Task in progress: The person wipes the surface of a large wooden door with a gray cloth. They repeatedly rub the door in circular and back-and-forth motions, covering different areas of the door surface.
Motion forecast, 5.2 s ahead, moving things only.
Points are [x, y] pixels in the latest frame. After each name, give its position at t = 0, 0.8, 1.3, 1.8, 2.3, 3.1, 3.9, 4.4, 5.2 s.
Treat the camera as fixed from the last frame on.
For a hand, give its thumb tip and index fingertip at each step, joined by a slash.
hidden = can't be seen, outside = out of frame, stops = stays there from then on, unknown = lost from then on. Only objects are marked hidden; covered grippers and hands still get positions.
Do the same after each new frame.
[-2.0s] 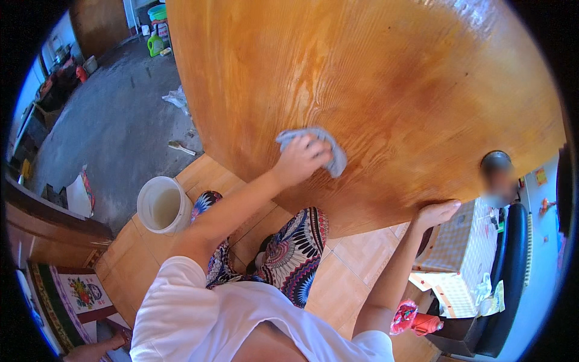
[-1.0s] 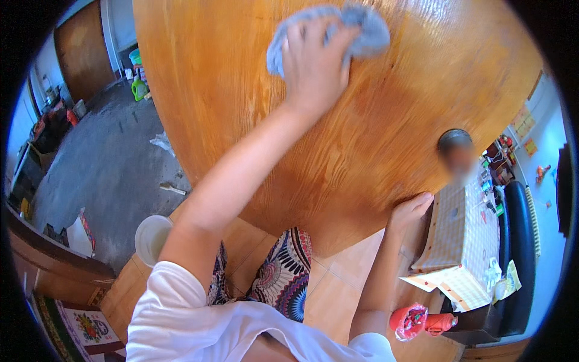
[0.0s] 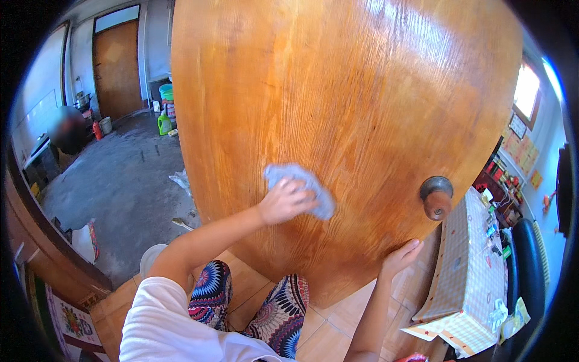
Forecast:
gray cloth: [301, 188] [292, 188] outside [368, 64] [349, 148] [341, 94] [284, 114] [271, 41] [271, 66]
large wooden door with round knob: [339, 131] [340, 124] [343, 120] [349, 126] [342, 125] [344, 122] [341, 121] stops
left hand: [306, 196]/[323, 193] [294, 192]/[307, 191] outside [360, 67]/[377, 64] [350, 158]/[366, 156] [347, 111]/[361, 102] [284, 125]/[297, 115] [274, 52]/[285, 33] [279, 71]/[288, 57]

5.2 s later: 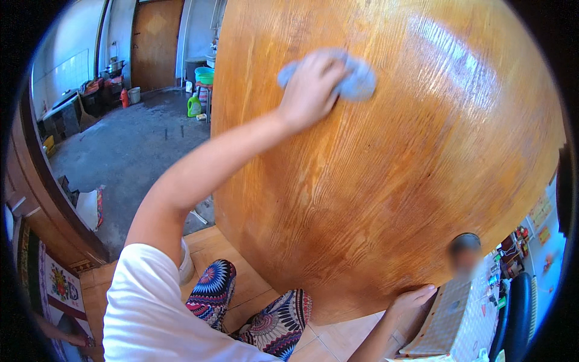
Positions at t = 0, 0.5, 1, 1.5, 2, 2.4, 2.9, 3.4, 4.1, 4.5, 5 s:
gray cloth: [329, 75] [344, 10] [317, 142] [326, 78] [307, 201] [353, 134] [396, 36] [397, 52] [370, 129] [381, 94] [389, 39]
large wooden door with round knob: [375, 145] [373, 145] [377, 144] [377, 145] [366, 136] [345, 120] [336, 119] [314, 113] [280, 102] stops
left hand: [337, 83]/[350, 71] outside [318, 147]/[333, 144] [327, 92]/[343, 73] [303, 192]/[311, 179] [291, 231]/[289, 204] [294, 246]/[293, 213] [294, 244]/[294, 212] [292, 246]/[295, 216] stops
right hand: [432, 286]/[435, 282] [432, 285]/[435, 279] [431, 284]/[434, 280] [434, 290]/[438, 287] [288, 234]/[316, 202] [348, 131]/[334, 107] [390, 17]/outside [398, 45]/[379, 31] [363, 134]/[343, 125] [368, 98]/[352, 86] [381, 47]/[367, 25]

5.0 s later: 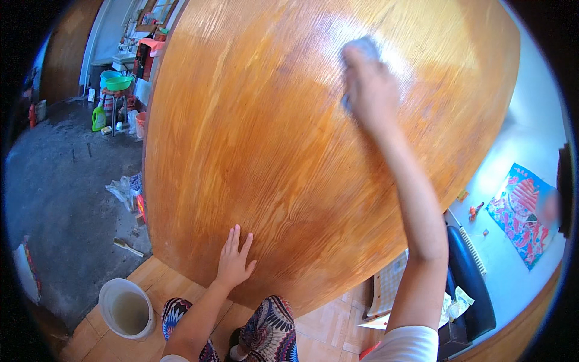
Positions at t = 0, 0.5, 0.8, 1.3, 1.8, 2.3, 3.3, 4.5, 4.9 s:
gray cloth: [361, 71] [404, 66] [323, 122] [402, 56] [427, 77] [370, 104] [388, 20] [343, 9] [278, 107]
left hand: [253, 262]/[251, 233] [252, 264]/[251, 238] [249, 262]/[247, 237] [251, 265]/[249, 240] [250, 266]/[248, 241] [249, 266]/[247, 242] [257, 268]/[253, 244] [252, 272]/[249, 248] [251, 270]/[247, 247]
right hand: [350, 74]/[345, 53] [402, 52]/[401, 34] [307, 131]/[295, 117] [387, 53]/[393, 41] [428, 73]/[429, 59] [374, 112]/[364, 91] outside outside [266, 114]/[242, 105]

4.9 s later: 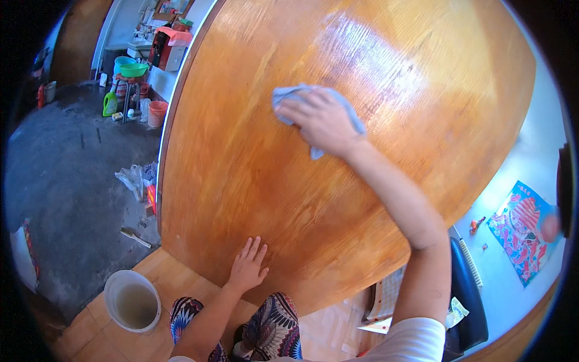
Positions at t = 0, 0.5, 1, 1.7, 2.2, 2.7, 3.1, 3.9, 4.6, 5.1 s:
gray cloth: [317, 114] [392, 43] [354, 51] [302, 123] [360, 101] [383, 73] [357, 61] [373, 93] [375, 158] [364, 173]
right hand: [304, 120]/[282, 108] [373, 23]/[373, 7] [334, 46]/[336, 23] [291, 128]/[280, 118] [323, 105]/[320, 74] [352, 62]/[372, 37] [324, 60]/[327, 38] [346, 86]/[342, 65] [358, 151]/[353, 124] [336, 169]/[345, 141]

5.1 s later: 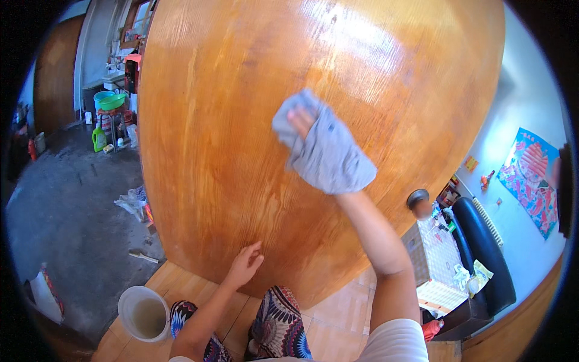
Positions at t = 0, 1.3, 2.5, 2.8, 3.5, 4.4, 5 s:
gray cloth: [322, 145] [255, 84] [286, 13] [266, 80] [269, 54] [247, 120] [261, 66]
large wooden door with round knob: [312, 134] [301, 126] [298, 128] [296, 132] [300, 134] [302, 128] [303, 129]
left hand: [263, 258]/[261, 242] [286, 101]/[282, 86] [308, 17]/[307, 7] [273, 101]/[282, 82] [290, 62]/[285, 50] [259, 123]/[261, 98] [284, 71]/[277, 58]
right hand: [293, 148]/[291, 116] [408, 223]/[403, 215] [401, 224]/[400, 218] [398, 227]/[399, 221] [403, 229]/[409, 222] [405, 235]/[407, 230] [406, 238]/[407, 232]

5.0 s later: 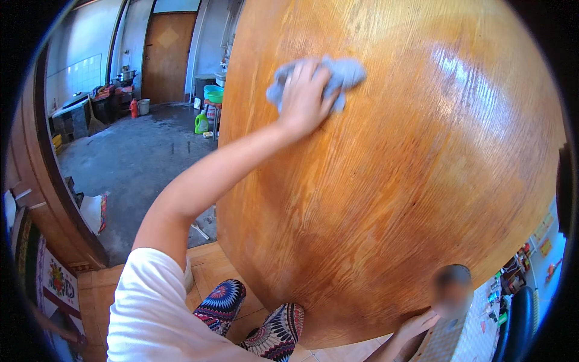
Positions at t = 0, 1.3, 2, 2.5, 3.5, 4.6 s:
gray cloth: [315, 83] [318, 11] [330, 12] [319, 99] [321, 13] [315, 132]
left hand: [337, 90]/[330, 77] [352, 6]/outside [350, 11]/outside [331, 108]/[326, 90] [355, 10]/outside [320, 139]/[320, 121]

